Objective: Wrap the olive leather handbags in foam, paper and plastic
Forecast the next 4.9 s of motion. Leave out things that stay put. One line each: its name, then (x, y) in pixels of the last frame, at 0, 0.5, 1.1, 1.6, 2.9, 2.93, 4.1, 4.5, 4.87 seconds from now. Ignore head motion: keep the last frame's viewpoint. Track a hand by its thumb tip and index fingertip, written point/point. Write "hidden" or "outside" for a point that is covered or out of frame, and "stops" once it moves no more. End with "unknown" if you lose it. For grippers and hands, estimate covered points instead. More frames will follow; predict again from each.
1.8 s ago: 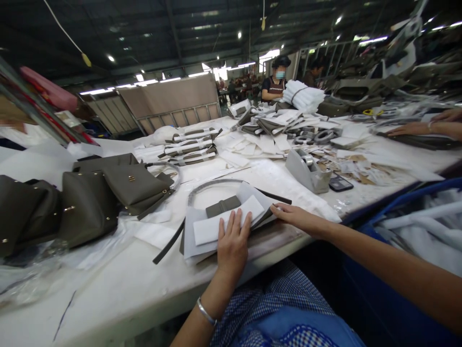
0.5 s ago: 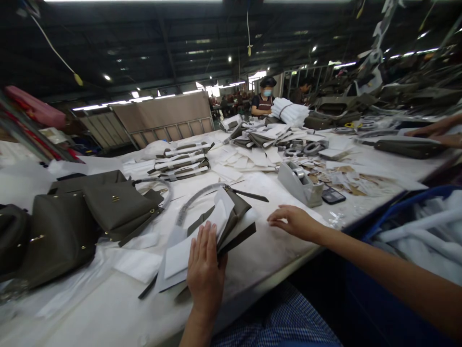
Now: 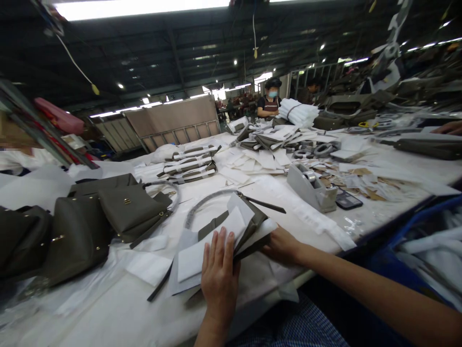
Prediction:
olive leather handbag with paper and foam pad: (215, 246) (222, 242) (228, 247) (228, 246) (214, 241) (215, 241) (217, 240) stops
thin translucent wrapping strip: hidden hidden (262, 226) hidden (250, 231) (251, 231) (247, 229) (253, 235) (252, 232)
left hand: (233, 254)/(231, 234) (233, 254)/(245, 234) (255, 252)/(260, 235) (256, 250)/(259, 234) (232, 245)/(241, 228) (232, 245)/(241, 228) (247, 248)/(246, 229) stops

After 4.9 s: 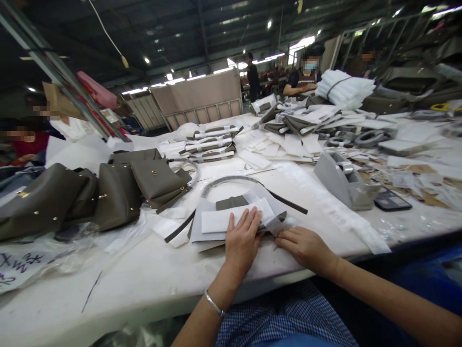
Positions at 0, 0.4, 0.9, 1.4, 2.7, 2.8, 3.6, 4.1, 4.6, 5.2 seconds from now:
thin translucent wrapping strip: (269, 218) (268, 214) (263, 211) (266, 218) (266, 216) (267, 216) (269, 213) stops
right hand: (281, 244)/(277, 244) (298, 267)/(287, 267) (269, 220)/(260, 220) (281, 243)/(269, 240) (268, 228)/(262, 217) (269, 227)/(262, 217) (281, 247)/(278, 247) (287, 263)/(279, 261) (288, 267)/(278, 256) (292, 248)/(274, 243)

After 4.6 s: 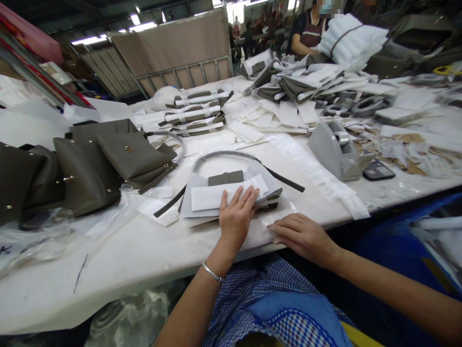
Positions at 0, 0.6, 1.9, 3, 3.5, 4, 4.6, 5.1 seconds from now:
left hand: (256, 206)/(258, 190) (256, 206)/(258, 190) (256, 206)/(258, 190) (255, 206)/(259, 191) (252, 207)/(259, 197) (249, 207)/(257, 196) stops
right hand: (277, 237)/(268, 228) (282, 220)/(265, 217) (276, 231)/(269, 229) (279, 237)/(266, 238) (266, 199)/(257, 202) (255, 191)/(258, 191) (346, 144)/(342, 142) unknown

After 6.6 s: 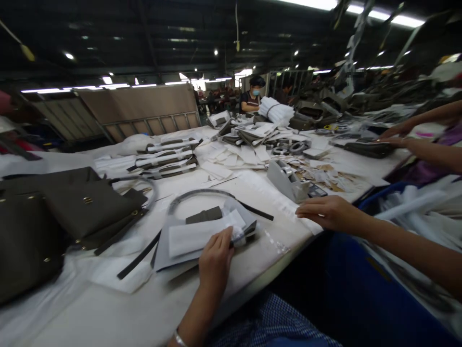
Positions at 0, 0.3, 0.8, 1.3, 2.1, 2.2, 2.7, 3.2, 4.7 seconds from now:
olive leather handbag with paper and foam pad: (204, 235) (205, 234) (203, 235) (202, 234) (203, 235) (216, 229) (230, 225) (230, 226) (210, 217)
thin translucent wrapping strip: (236, 225) (234, 227) (237, 233) (235, 224) (236, 229) (245, 224) (253, 215) (253, 215) (228, 198)
piece of clear tape: (297, 215) (237, 236) (237, 234) (234, 227) hidden hidden hidden hidden hidden
left hand: (226, 246)/(232, 229) (228, 246)/(232, 230) (228, 244)/(231, 230) (228, 242)/(231, 229) (230, 246)/(233, 229) (225, 250)/(228, 230) (209, 252)/(217, 240) (208, 261)/(218, 240) (195, 260)/(194, 241)
right hand: (302, 218)/(297, 218) (249, 240)/(253, 237) (237, 233)/(235, 230) (231, 227)/(228, 215) (245, 238)/(227, 224) (257, 231)/(236, 221) unknown

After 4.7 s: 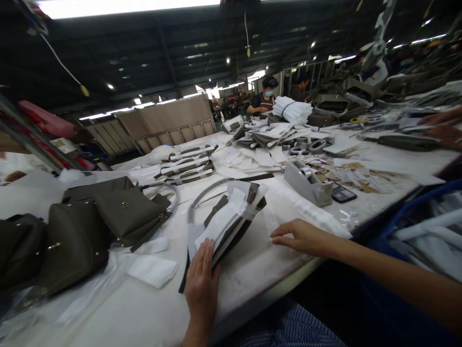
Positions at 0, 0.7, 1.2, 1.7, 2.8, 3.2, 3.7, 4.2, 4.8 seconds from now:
olive leather handbag with paper and foam pad: (225, 220) (224, 218) (239, 227) (238, 235) (250, 230) (250, 231) (250, 232) (249, 231) (249, 228)
thin translucent wrapping strip: (243, 201) (242, 198) (263, 206) hidden (270, 215) stops
thin translucent wrapping strip: (271, 218) (247, 225) (228, 232) (219, 232) (236, 249) (240, 262) (243, 263) (248, 265) (243, 256)
left hand: (213, 261)/(211, 243) (210, 256)/(211, 235) (231, 259)/(238, 243) (240, 262)/(243, 248) (241, 268)/(242, 255) (235, 268)/(234, 251) (234, 270)/(239, 251) (235, 270)/(239, 251) (233, 267)/(238, 244)
right hand: (273, 234)/(269, 233) (224, 257)/(218, 245) (232, 223)/(226, 219) (207, 214)/(211, 213) (247, 248)/(231, 251) (252, 270)/(236, 273) (242, 238)/(231, 235) (223, 235)/(222, 237) (273, 281)/(262, 269)

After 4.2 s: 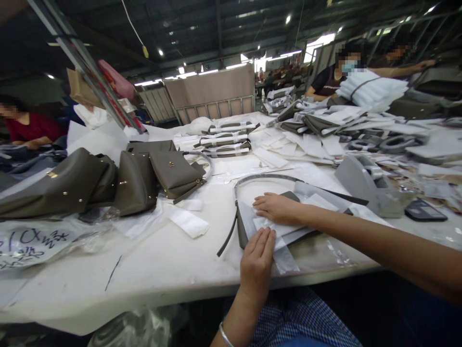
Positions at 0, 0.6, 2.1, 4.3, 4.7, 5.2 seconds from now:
thin translucent wrapping strip: (279, 247) (276, 238) (282, 248) (270, 224) stops
left hand: (264, 247)/(274, 232) (263, 244)/(273, 226) (263, 240)/(273, 223) (276, 242)/(274, 224) (269, 239)/(275, 224) (269, 241)/(276, 226)
right hand: (256, 213)/(254, 214) (305, 271)/(295, 255) (295, 247)/(284, 242) (289, 254)/(273, 256) (299, 268)/(285, 269) (300, 258)/(292, 260)

